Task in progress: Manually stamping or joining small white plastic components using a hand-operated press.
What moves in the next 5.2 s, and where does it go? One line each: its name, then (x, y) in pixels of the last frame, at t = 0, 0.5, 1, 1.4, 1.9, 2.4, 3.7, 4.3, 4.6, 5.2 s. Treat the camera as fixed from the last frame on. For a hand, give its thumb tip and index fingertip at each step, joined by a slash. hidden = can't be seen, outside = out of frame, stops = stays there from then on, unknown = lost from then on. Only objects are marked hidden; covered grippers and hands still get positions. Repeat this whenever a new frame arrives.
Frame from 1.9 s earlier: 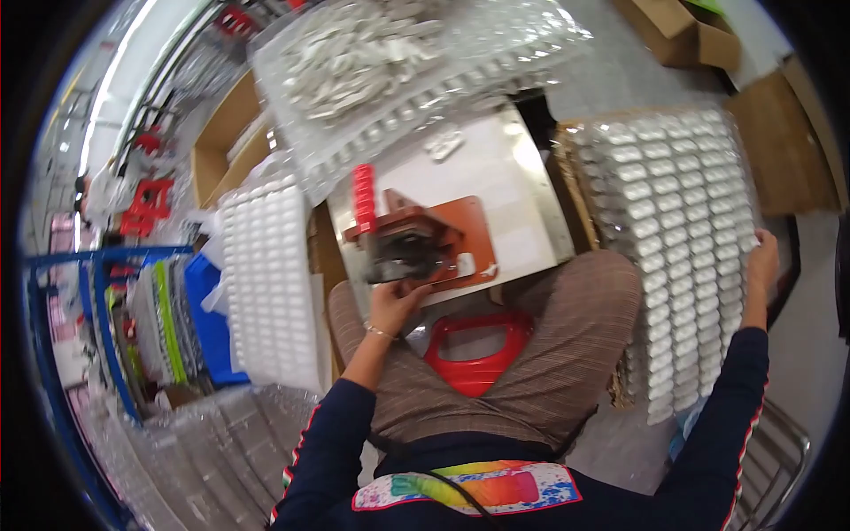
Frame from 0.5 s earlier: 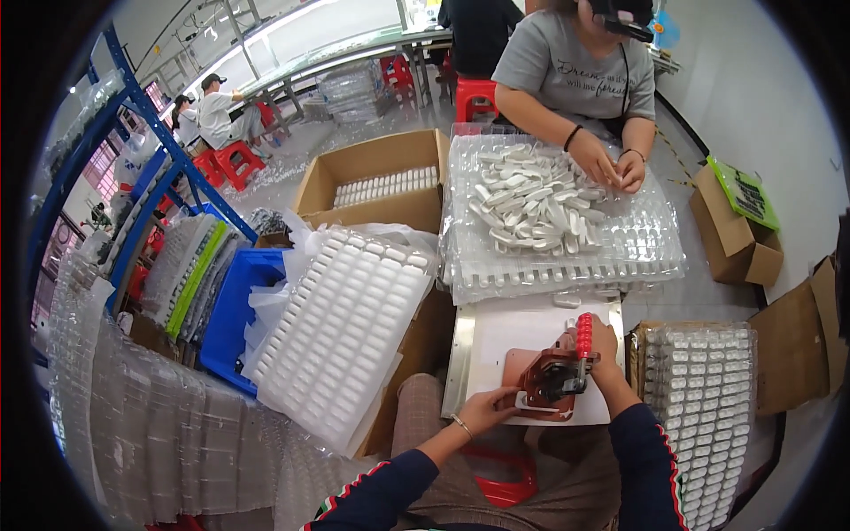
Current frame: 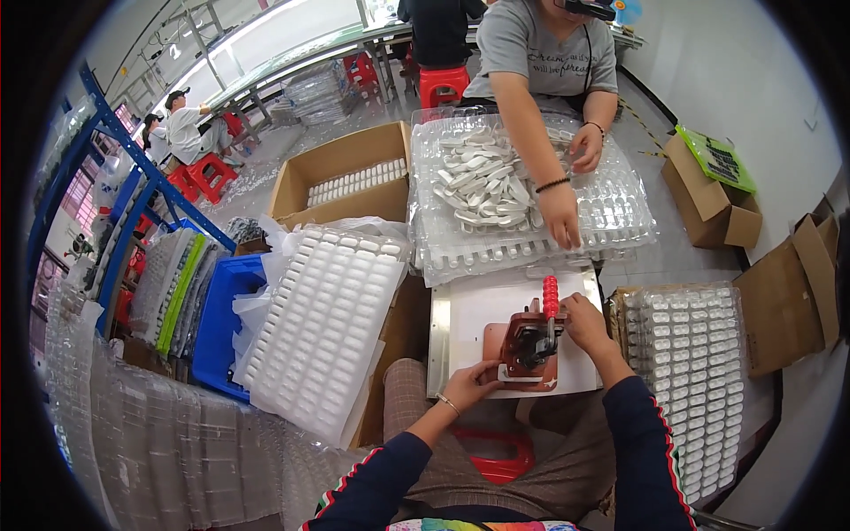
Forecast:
red-handled press lever: (550, 296) (550, 296) (550, 296) (550, 296) (537, 362) (539, 358) (550, 296) stops
white oval plastic part: hidden (566, 360) (522, 370) (524, 371) (523, 371) (509, 369) (591, 362) (738, 386) (733, 381) hidden
left hand: (500, 384)/(498, 361) (501, 377)/(496, 356) (504, 383)/(501, 363) (503, 382)/(501, 361) (504, 382)/(501, 362) (504, 381)/(501, 361) (480, 380)/(477, 363) (476, 382)/(471, 373) (480, 384)/(464, 391) (493, 389)/(488, 370)
right hand: (562, 319)/(562, 307) (564, 370)/(567, 352) (526, 380)/(531, 366) (576, 328)/(574, 326) (533, 367)/(518, 353) (516, 402)/(496, 386) (604, 370)/(607, 364) (742, 393)/(743, 391) (740, 386)/(740, 378) (570, 294)/(582, 290)

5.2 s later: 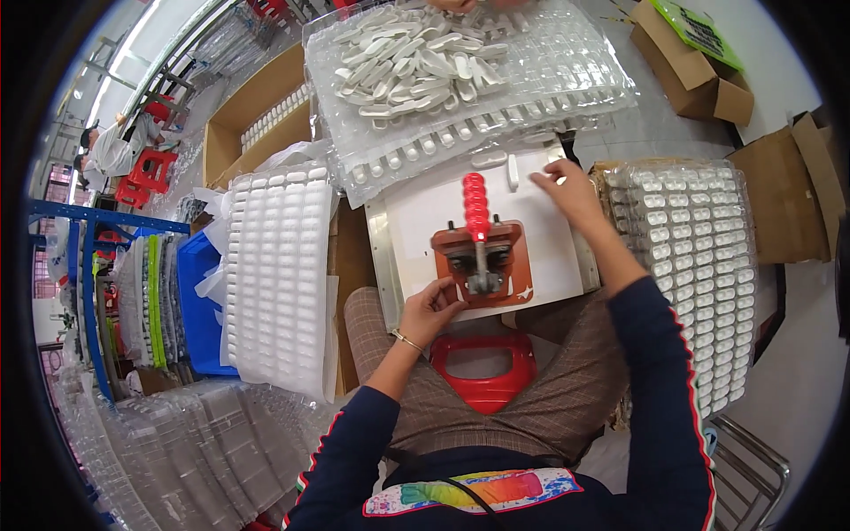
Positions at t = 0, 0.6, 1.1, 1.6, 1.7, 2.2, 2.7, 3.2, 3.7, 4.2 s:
red-handled press lever: (475, 204) (475, 204) (475, 204) (475, 204) (475, 204) (475, 204) (475, 204) (475, 204) (462, 313) (488, 289)
white oval plastic part: (513, 171) (539, 203) (559, 230) (539, 241) (536, 242) (536, 264) (483, 285) (487, 283) (481, 281) hidden
right hand: (533, 178)/(549, 170) (554, 228)/(568, 217) (573, 241)/(568, 219) (554, 245)/(551, 226) (550, 243)/(550, 227) (552, 270)/(557, 261) (509, 288)/(515, 276) (537, 243)/(538, 232) (453, 326)/(432, 305) (474, 343)/(439, 342)

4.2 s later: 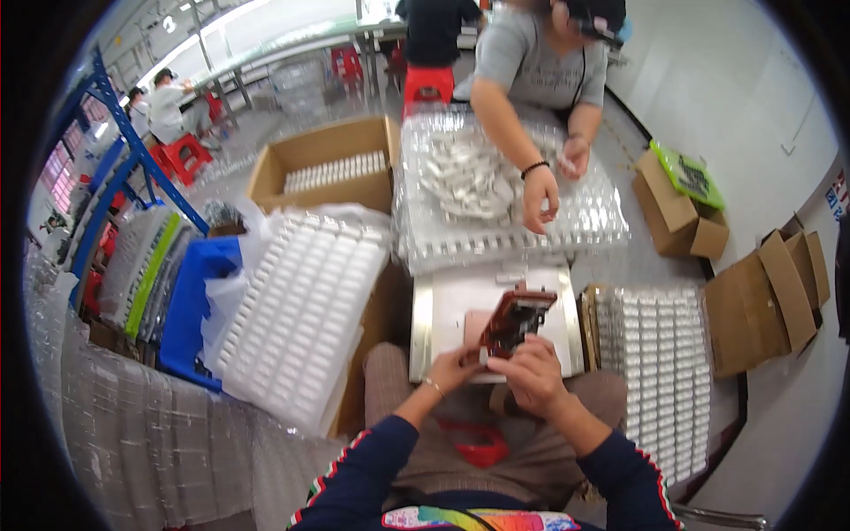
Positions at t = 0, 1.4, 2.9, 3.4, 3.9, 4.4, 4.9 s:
red-handled press lever: (526, 335) (547, 270) stops
white oval plastic part: hidden (498, 355) (700, 366) (695, 357) hidden hidden hidden
white oval plastic part: hidden hidden (529, 290) (529, 290) (529, 290) (533, 317) (536, 347)
left hand: (484, 367)/(478, 347) (480, 363)/(476, 343) (460, 363)/(453, 357) (448, 369)/(441, 360) (471, 366)/(463, 349) (482, 368)/(480, 347) (483, 359)/(478, 340)
right hand: (511, 371)/(492, 361) (511, 367)/(514, 350) (697, 370)/(704, 363) (699, 363)/(700, 352) (623, 307)/(624, 290) (548, 305)/(549, 292) (539, 357)/(538, 339)

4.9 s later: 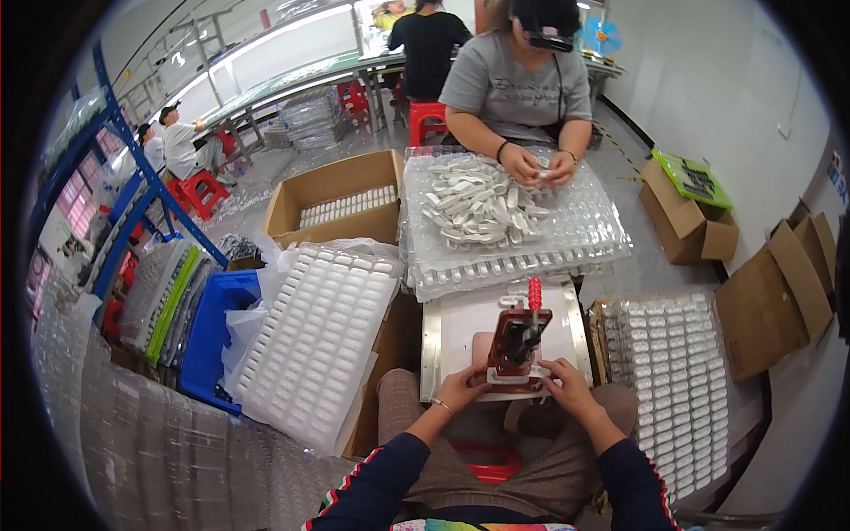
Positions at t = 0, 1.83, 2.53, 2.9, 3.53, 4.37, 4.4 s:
red-handled press lever: (534, 293) (538, 333) (516, 356) (534, 293) stops
white oval plastic part: (538, 370) (507, 376) (500, 376) (505, 377) (505, 377) (641, 345) (655, 347)
left hand: (490, 386)/(484, 368) (491, 389)/(489, 373) (488, 386)/(484, 371) (487, 387)/(484, 372) (486, 387)/(484, 370) (468, 387)/(463, 375) (468, 388)/(464, 377)
right hand: (543, 381)/(541, 363) (536, 282)/(520, 277) (506, 379)/(488, 367) (529, 250)/(513, 247) (518, 383)/(524, 373) (638, 357)/(639, 354) (656, 357)/(657, 353)

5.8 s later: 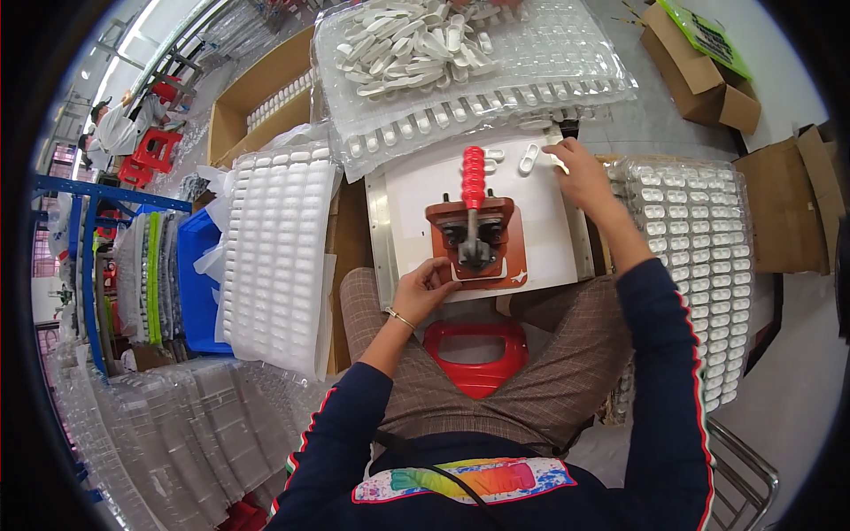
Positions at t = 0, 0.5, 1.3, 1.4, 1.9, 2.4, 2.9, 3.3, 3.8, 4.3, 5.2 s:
red-handled press lever: (473, 177) (473, 177) (473, 177) (473, 177) (473, 177) (497, 268) (485, 255) (496, 168) (473, 178) stops
white oval plastic part: (529, 158) (513, 197) (484, 263) (485, 264) (487, 265) (484, 265) (476, 266) (482, 266) (474, 267) (509, 261) (737, 240)
left hand: (456, 284)/(447, 262) (467, 281)/(461, 255) (466, 277)/(461, 254) (464, 276)/(458, 255) (468, 277)/(464, 254) (466, 278)/(461, 255) (467, 278)/(461, 255) (462, 278)/(458, 256) (458, 279)/(454, 255) (446, 278)/(439, 261) (429, 289)/(419, 277)
right hand: (554, 168)/(550, 151) (559, 184)/(561, 170) (495, 270)/(495, 252) (510, 265)/(510, 253) (534, 234)/(534, 224) (483, 206)/(451, 192) (454, 318)/(433, 308) (463, 87)/(461, 100) (499, 267)/(503, 255) (510, 270)/(519, 263) (743, 243)/(741, 238)

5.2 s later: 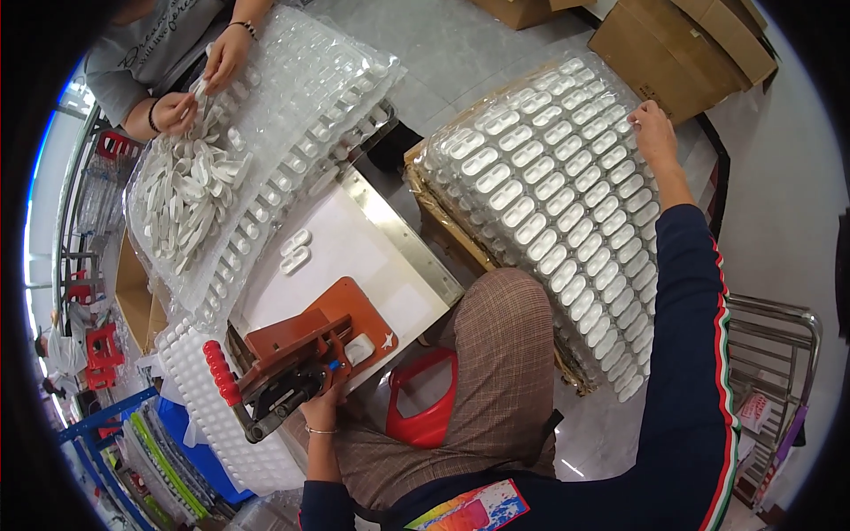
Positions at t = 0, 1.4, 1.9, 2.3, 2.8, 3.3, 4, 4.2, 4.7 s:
white oval plastic part: (295, 260) (312, 253) (333, 276) (353, 297) (382, 325) (370, 414) (360, 457) stops
left hand: (340, 377)/(327, 370) (363, 364)/(344, 346) (359, 360)/(341, 343) (356, 360)/(339, 342) (355, 357)/(340, 339) (375, 414)/(361, 382) (383, 457)/(346, 432) (370, 457)/(350, 423) (368, 453)/(355, 429)
right hand: (640, 122)/(634, 118) (328, 248)/(320, 244) (390, 233)/(382, 207) (406, 222)/(374, 217) (398, 328)/(381, 309) (390, 418)/(386, 406) (385, 450)/(381, 444) (382, 456)/(372, 449) (379, 456)/(371, 450)

